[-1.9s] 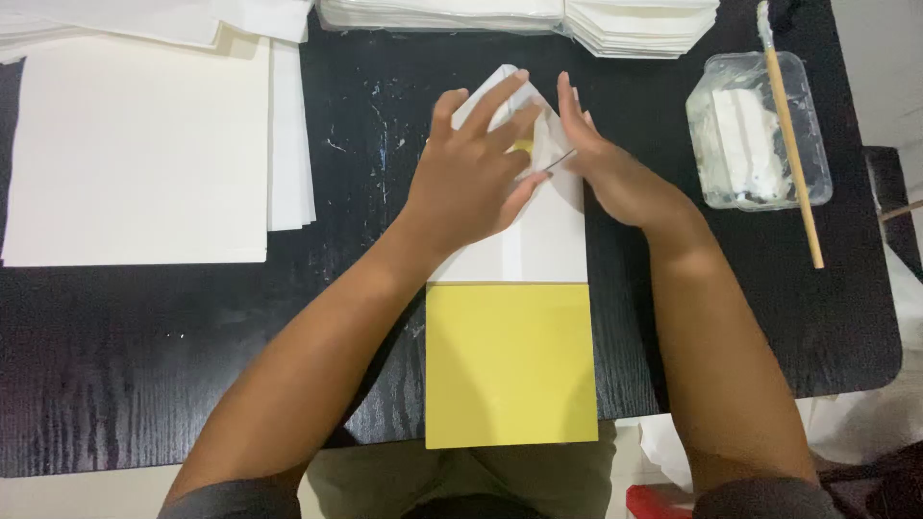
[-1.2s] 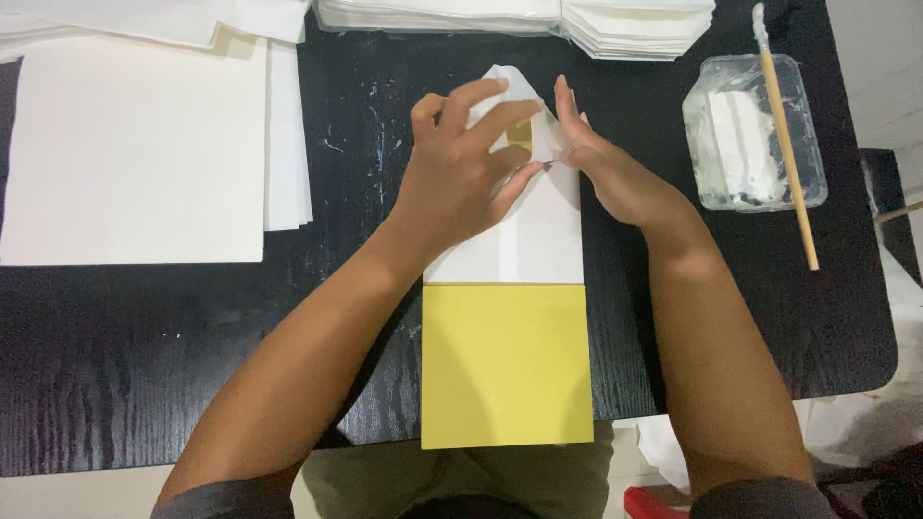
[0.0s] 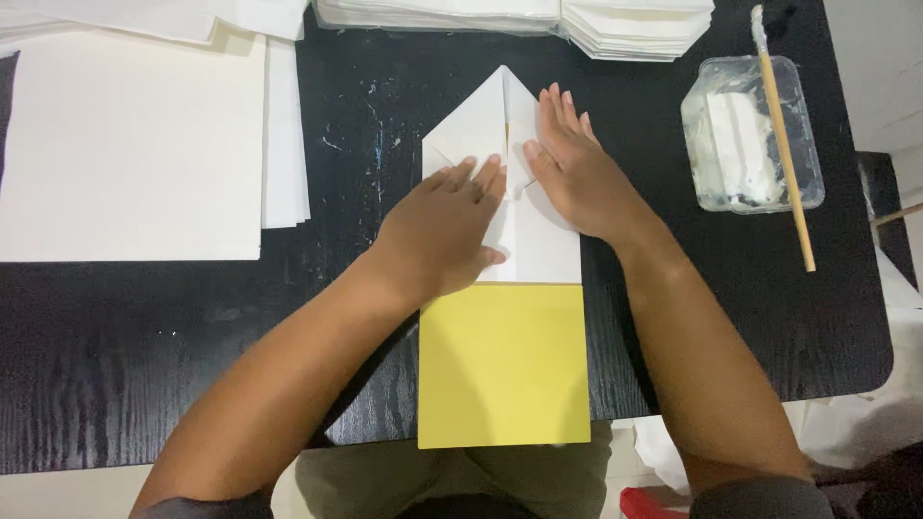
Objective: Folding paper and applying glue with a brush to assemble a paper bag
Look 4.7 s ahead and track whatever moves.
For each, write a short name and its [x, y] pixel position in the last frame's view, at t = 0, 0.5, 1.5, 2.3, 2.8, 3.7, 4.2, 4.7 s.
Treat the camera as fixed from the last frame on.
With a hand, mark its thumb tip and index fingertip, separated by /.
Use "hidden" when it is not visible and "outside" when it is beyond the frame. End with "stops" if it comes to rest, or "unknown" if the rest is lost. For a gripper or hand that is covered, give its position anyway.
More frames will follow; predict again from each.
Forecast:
left hand: [495, 260]/[502, 173] [518, 191]/[517, 145] [540, 207]/[499, 83] [535, 195]/[516, 148] [514, 250]/[503, 174] [531, 228]/[506, 163] [510, 248]/[500, 179] [488, 248]/[497, 197]
right hand: [532, 147]/[541, 96] [562, 109]/[552, 80] [550, 126]/[546, 87] [537, 137]/[537, 88] [520, 160]/[533, 97] [518, 159]/[530, 100] [524, 155]/[528, 101] [508, 175]/[523, 102]

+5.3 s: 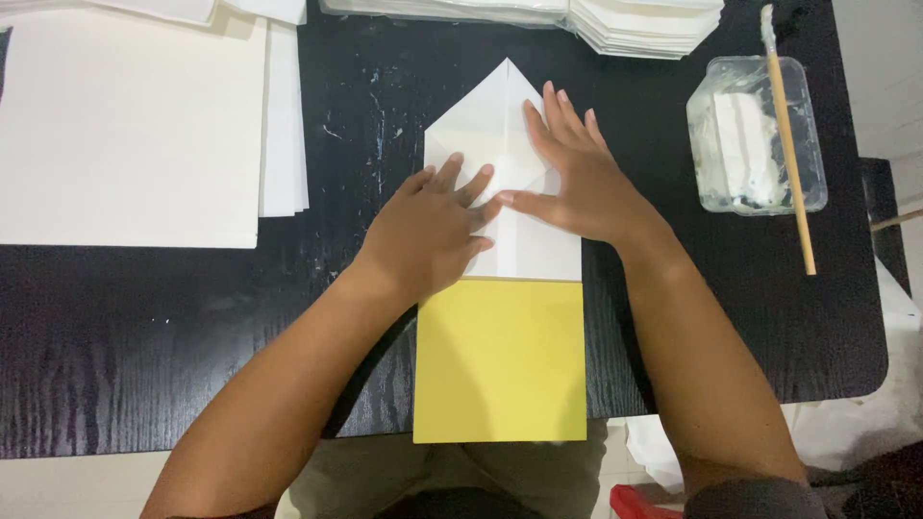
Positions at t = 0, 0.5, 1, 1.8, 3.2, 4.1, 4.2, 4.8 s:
left hand: [486, 242]/[497, 200] [473, 227]/[487, 214] [481, 216]/[485, 206] [505, 232]/[504, 199] [512, 212]/[540, 83] [497, 215]/[502, 125] [496, 231]/[491, 144] [529, 140]/[537, 62]
right hand: [503, 196]/[525, 103] [506, 186]/[526, 100] [502, 187]/[525, 101] [527, 160]/[527, 100] [537, 165]/[573, 86] [506, 204]/[532, 114] stops

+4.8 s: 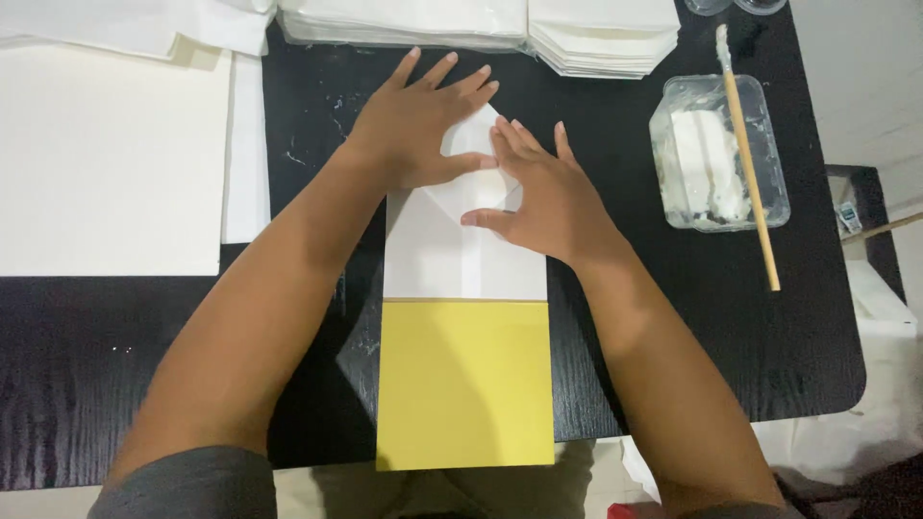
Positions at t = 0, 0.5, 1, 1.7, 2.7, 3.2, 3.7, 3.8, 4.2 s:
white paper bag with yellow card insert: [466, 283] [468, 280] [467, 280] [465, 282] [467, 318] [469, 330] stops
left hand: [488, 161]/[494, 85] [490, 190]/[497, 86] [458, 223]/[485, 176] [425, 203]/[465, 154] [458, 233]/[473, 191] [473, 241]/[463, 216] [472, 243]/[473, 217] [474, 238]/[470, 221] [467, 226]/[459, 214]
right hand: [464, 222]/[493, 130] [466, 219]/[493, 129] [455, 220]/[490, 136] [495, 205]/[477, 140] [471, 215]/[465, 208] [488, 204]/[480, 203] [482, 218]/[482, 217] [478, 212]/[476, 207] [477, 208]/[471, 197]

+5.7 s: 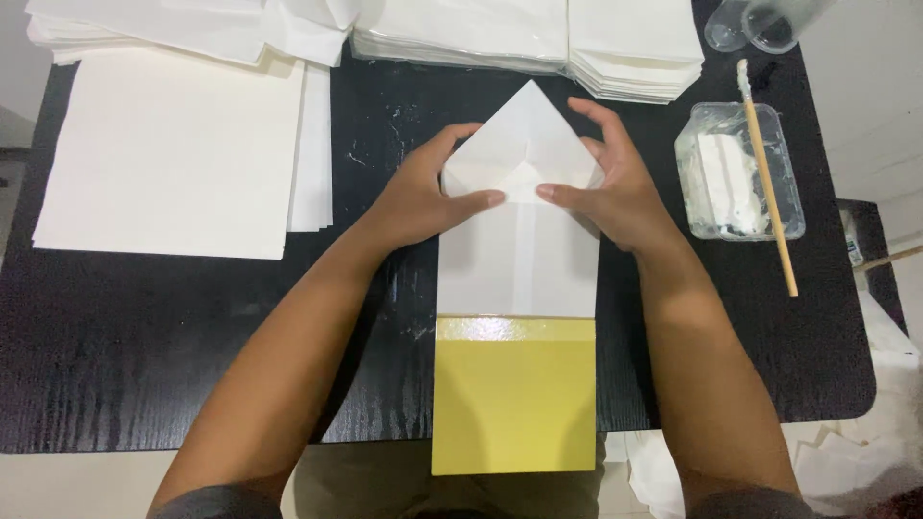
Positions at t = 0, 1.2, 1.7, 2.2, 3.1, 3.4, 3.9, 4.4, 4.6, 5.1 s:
white paper bag with yellow card insert: [518, 288] [531, 291] [532, 290] [539, 305] [531, 349] [536, 336] [543, 325] [540, 334] [539, 332] [541, 326]
left hand: [503, 194]/[489, 126] [505, 191]/[496, 151] [505, 189]/[497, 149] [508, 207]/[494, 173] [493, 198]/[510, 190] [493, 194]/[491, 180] [482, 186]/[493, 176] [505, 192]/[519, 159] [502, 200]/[532, 176] [504, 195]/[503, 157]
right hand: [539, 196]/[573, 103] [541, 175]/[564, 109] [538, 204]/[572, 114] [526, 191]/[553, 132] [487, 244]/[494, 193] [505, 228]/[514, 193] [512, 217]/[524, 188] [507, 225]/[514, 191] [511, 216]/[517, 184] [526, 201]/[528, 175]

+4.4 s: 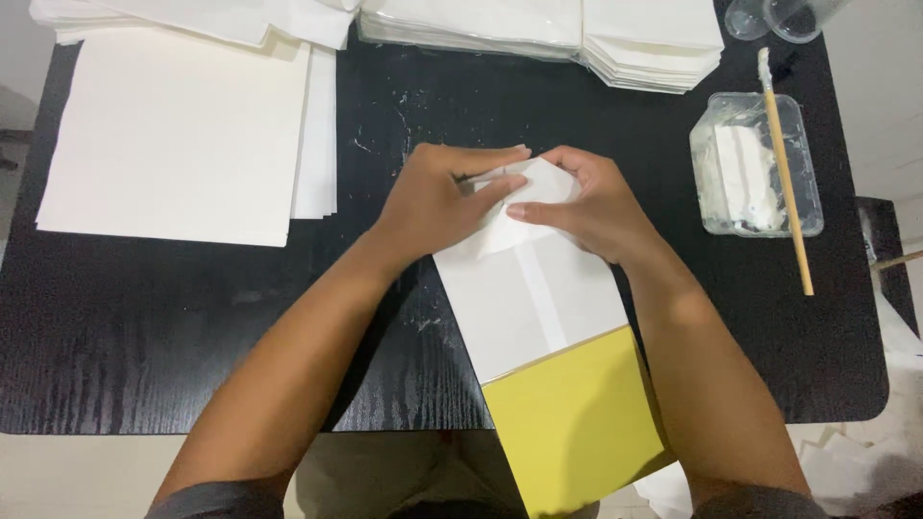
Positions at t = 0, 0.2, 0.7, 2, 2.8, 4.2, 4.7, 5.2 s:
white paper bag with yellow card insert: [547, 329] [546, 327] [548, 320] [539, 345] [547, 322] [538, 296] stops
wooden-handled glue brush: [785, 170] [785, 170] [785, 170] [785, 170] [785, 170] [785, 170] [789, 173] [886, 144]
left hand: [515, 182]/[530, 148] [511, 191]/[543, 166] [513, 186]/[513, 146] [506, 194]/[509, 201] [484, 163]/[496, 186] [511, 204]/[509, 179] [518, 197]/[511, 180] [510, 200]/[511, 179]
right hand: [515, 216]/[523, 182] [519, 207]/[527, 174] [535, 192]/[538, 165] [500, 226]/[517, 198] [529, 180]/[546, 167] [589, 140]/[596, 122] [799, 181]/[778, 176] [899, 132]/[873, 115]

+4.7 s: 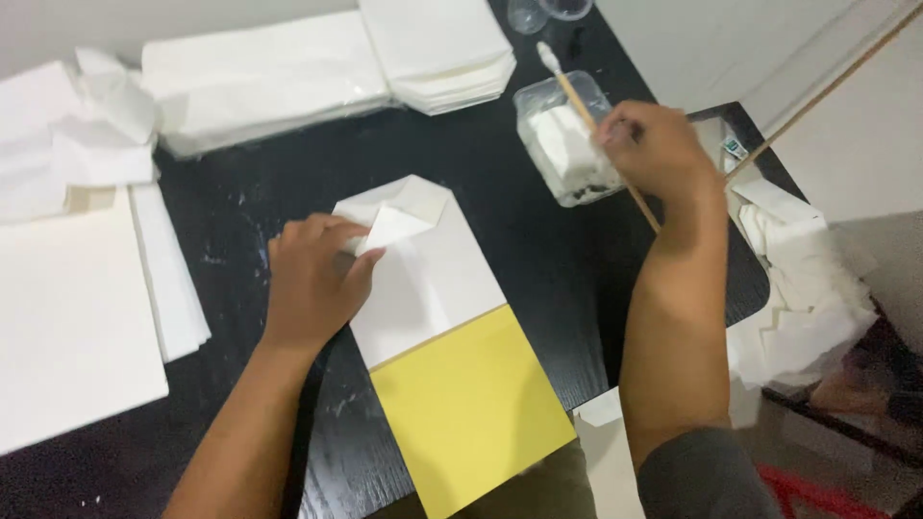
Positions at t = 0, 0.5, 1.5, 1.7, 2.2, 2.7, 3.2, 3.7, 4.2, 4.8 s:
wooden-handled glue brush: [600, 137] [640, 98] [630, 91] [627, 95] [622, 92] [634, 98] [631, 101] [630, 93] [626, 92] [624, 89]
right hand: [613, 139]/[596, 141] [649, 83]/[624, 77] [629, 73]/[635, 80] [642, 68]/[652, 77] [615, 79]/[624, 88] [638, 72]/[643, 88] [634, 72]/[641, 87] [636, 72]/[635, 84] [625, 72]/[630, 85] [615, 74]/[621, 78]

